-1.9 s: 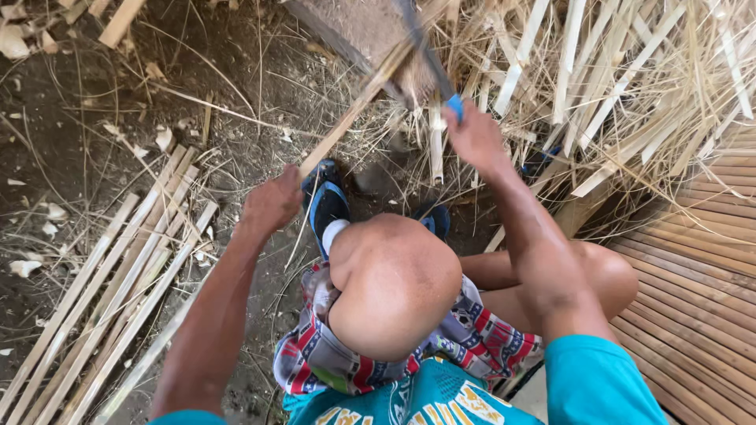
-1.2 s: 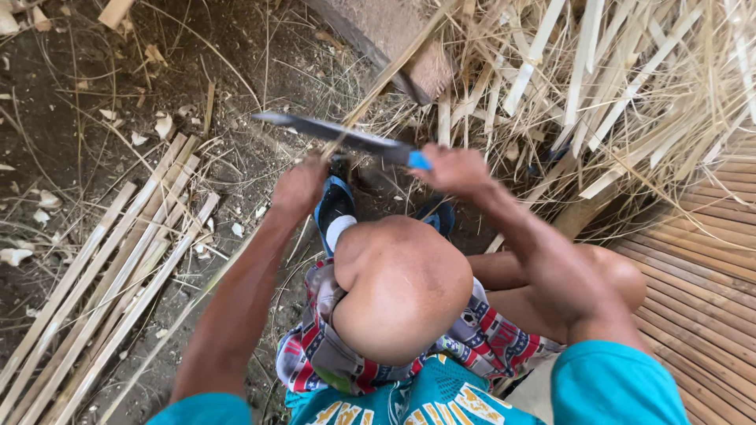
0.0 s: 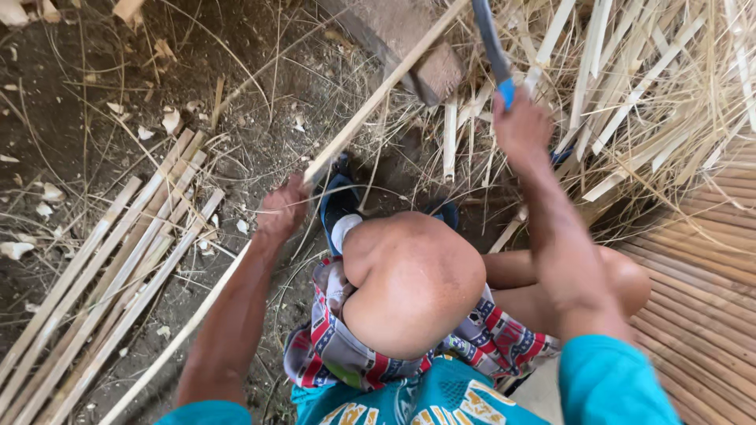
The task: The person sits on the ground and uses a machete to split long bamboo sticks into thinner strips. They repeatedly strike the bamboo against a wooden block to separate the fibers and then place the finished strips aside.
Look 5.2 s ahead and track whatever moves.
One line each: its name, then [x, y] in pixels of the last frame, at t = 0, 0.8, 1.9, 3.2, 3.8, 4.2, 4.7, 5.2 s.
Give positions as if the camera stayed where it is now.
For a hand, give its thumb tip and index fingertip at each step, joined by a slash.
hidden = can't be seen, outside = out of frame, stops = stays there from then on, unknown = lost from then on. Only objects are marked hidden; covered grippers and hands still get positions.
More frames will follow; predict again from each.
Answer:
machete with blue handle: [491, 41] [346, 174] [466, 56] [464, 29] [392, 67] [446, 43] [469, 37] [502, 39]
thin bamboo strip: [295, 189] [302, 184] [302, 177] [320, 193] [292, 191] [292, 196] [290, 190] [293, 190]
left hand: [308, 184]/[299, 177] [307, 178]/[308, 186] [332, 161]/[321, 148] [352, 163]/[341, 156] [307, 191]/[304, 178] [312, 185]/[307, 183] [306, 177]/[309, 182] [311, 182]/[298, 185]
right hand: [498, 96]/[506, 107] [411, 187]/[426, 175] [475, 109]/[494, 115] [477, 92]/[495, 91] [435, 133]/[450, 111] [478, 101]/[482, 108] [481, 87]/[490, 97] [507, 89]/[528, 89]

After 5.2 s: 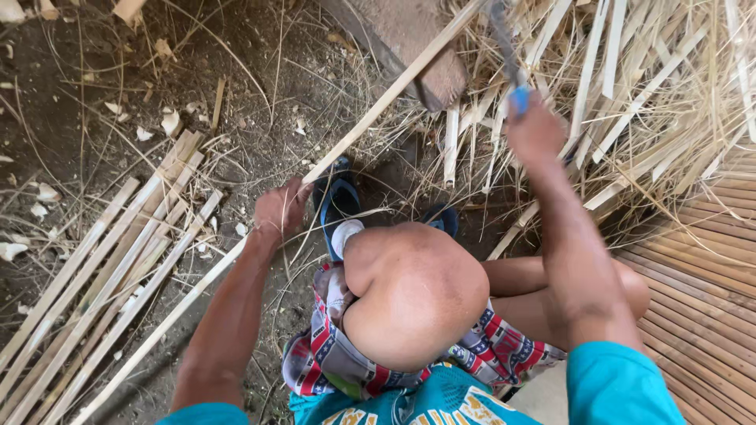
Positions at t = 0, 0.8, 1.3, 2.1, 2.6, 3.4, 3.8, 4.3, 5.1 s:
machete with blue handle: [504, 45] [533, 57] [412, 82] [373, 105] [374, 151] [432, 52] [435, 54] [564, 21] [359, 91]
thin bamboo strip: [293, 195] [279, 201] [299, 195] [333, 162] [307, 184] [313, 188] [309, 190] [302, 185] [161, 321]
left hand: [310, 187]/[298, 189] [294, 189]/[287, 185] [315, 180]/[316, 164] [353, 137]/[349, 135] [315, 176]/[311, 181] [330, 169]/[320, 173] [330, 180]/[325, 184] [328, 173]/[310, 164] [236, 232]/[239, 224]
right hand: [509, 96]/[529, 96] [505, 114]/[513, 118] [424, 159]/[437, 158] [427, 157]/[449, 153] [442, 160]/[457, 165] [466, 125]/[481, 126] [459, 123]/[473, 127] [556, 69]/[569, 77] [411, 151]/[424, 138]

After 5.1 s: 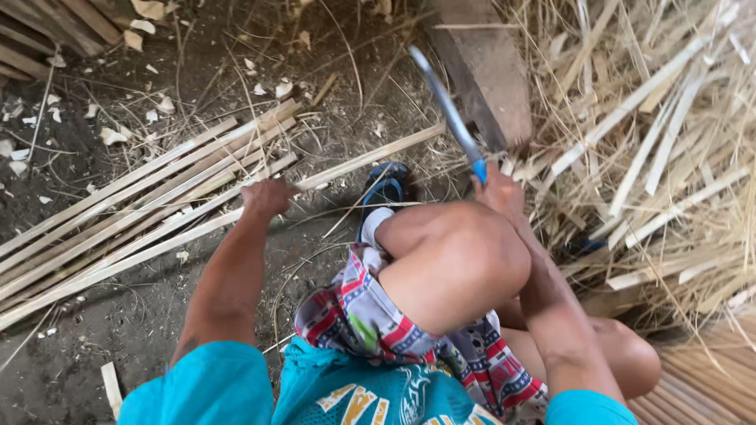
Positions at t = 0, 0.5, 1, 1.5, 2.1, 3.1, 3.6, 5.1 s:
machete with blue handle: [451, 116] [390, 137] [387, 140] [444, 86] [477, 63] [551, 112] [548, 109] [455, 105]
thin bamboo strip: [219, 222] [139, 257] [158, 247] stops
wide bamboo strip: outside outside outside outside outside [510, 36] [502, 43] [426, 125]
left hand: [297, 189]/[300, 185] [251, 223]/[240, 198] [349, 204]/[344, 205] [365, 67]/[361, 40] [385, 51]/[385, 24] [407, 112]/[385, 116] [399, 123]/[379, 118] [412, 155]/[392, 143]
right hand: [473, 179]/[488, 173] [428, 193]/[439, 185] [420, 198]/[433, 192] [441, 155]/[453, 154] [459, 139]/[469, 142] [496, 174]/[497, 178] [496, 172]/[496, 177] [472, 166]/[490, 161]

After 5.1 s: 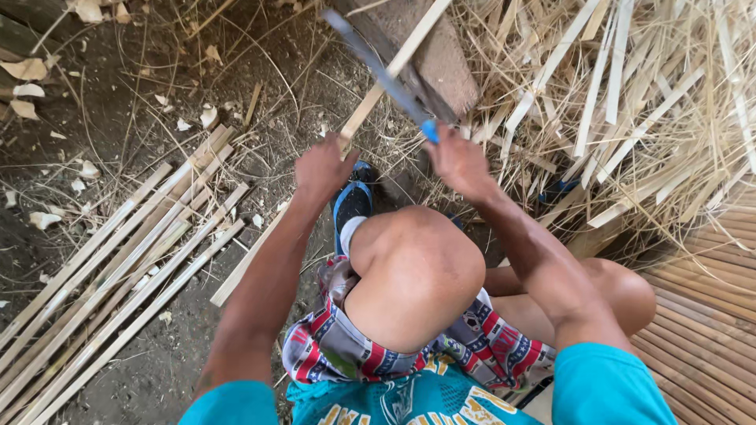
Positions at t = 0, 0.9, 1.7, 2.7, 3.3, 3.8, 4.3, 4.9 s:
machete with blue handle: [386, 80] [339, 144] [333, 152] [410, 60] [337, 133] [384, 80] [455, 65] [460, 67]
wide bamboo strip: [348, 132] [354, 146] [334, 173] [320, 174] [316, 186] [314, 190] [299, 208] [313, 190]
left hand: [358, 150]/[334, 142] [342, 184]/[322, 181] [346, 178]/[323, 170] [341, 169]/[320, 166] [345, 170]/[327, 171] [350, 161]/[334, 157] [325, 195]/[311, 185] [330, 189]/[309, 185]
right hand: [424, 142]/[443, 129] [406, 154]/[420, 138] [424, 143]/[428, 127] [431, 113]/[456, 102] [443, 114]/[460, 106] [433, 135]/[450, 135] [471, 117]/[488, 115] [472, 110]/[490, 112]

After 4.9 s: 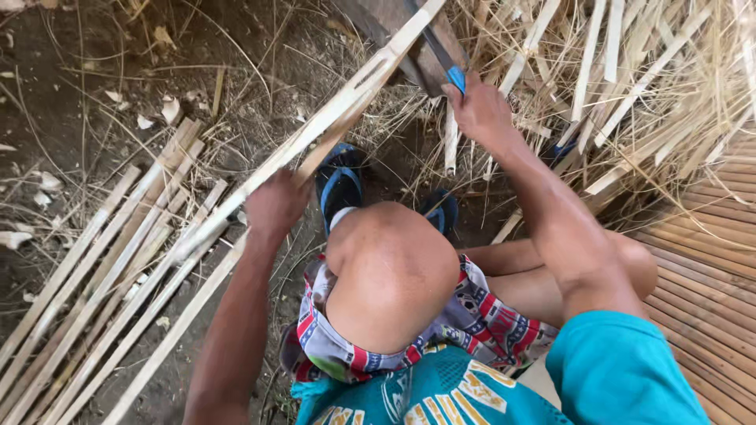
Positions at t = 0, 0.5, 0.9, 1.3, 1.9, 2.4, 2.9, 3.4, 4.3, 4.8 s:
machete with blue handle: [430, 38] [397, 39] [449, 28] [449, 26] [345, 99] [452, 28] [446, 34] [457, 34] [342, 98] [385, 46]
wide bamboo strip: [289, 187] [282, 198] [281, 195] [292, 158] [287, 187] [276, 197] [299, 165] [318, 166] [313, 172] [307, 185]
left hand: [309, 183]/[288, 181] [291, 200]/[275, 194] [300, 216]/[268, 187] [346, 126]/[310, 86] [315, 167]/[292, 141] [284, 218]/[253, 187] [355, 124]/[335, 120] [354, 154]/[326, 115] [331, 164]/[324, 164] [318, 185]/[308, 198]
right hand: [447, 84]/[467, 83] [430, 95]/[449, 92] [467, 73]/[490, 72] [463, 70]/[482, 74] [409, 129]/[431, 116] [463, 73]/[487, 72] [446, 80]/[466, 86] [469, 77]/[489, 78] [437, 100]/[450, 103] [429, 111]/[440, 112]

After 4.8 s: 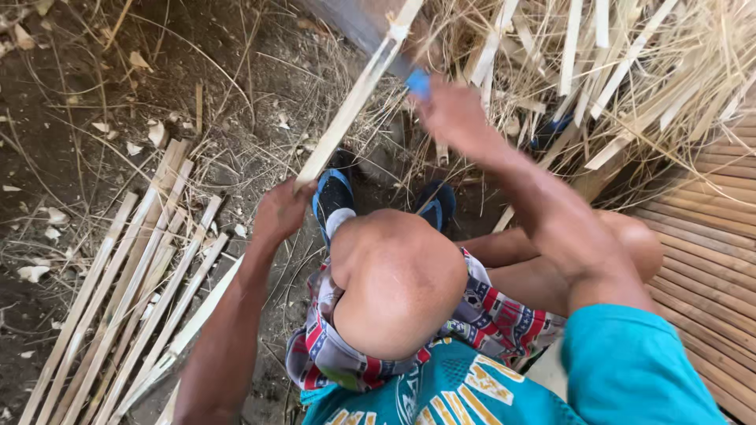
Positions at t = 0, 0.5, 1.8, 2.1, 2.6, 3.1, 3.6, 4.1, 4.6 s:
machete with blue handle: [369, 33] [442, 17] [455, 6] [457, 6] [312, 108] [418, 9] [410, 7] outside outside
wide bamboo strip: [301, 183] [299, 180] [314, 174] [326, 150] [312, 151] [319, 144] [306, 164] [298, 178] [293, 181]
left hand: [312, 183]/[303, 196] [321, 145]/[303, 127] [324, 144]/[300, 96] [360, 106]/[357, 125] [308, 145]/[305, 159] [338, 105]/[329, 102] [317, 157]/[319, 153] [305, 177]/[306, 174] [294, 187]/[297, 167]
right hand: [419, 97]/[431, 98] [458, 54]/[483, 47] [464, 49]/[488, 50] [465, 45]/[480, 57] [409, 81]/[417, 92] [438, 56]/[458, 64] [442, 57]/[465, 60] [465, 30]/[490, 26] [435, 52]/[458, 47]

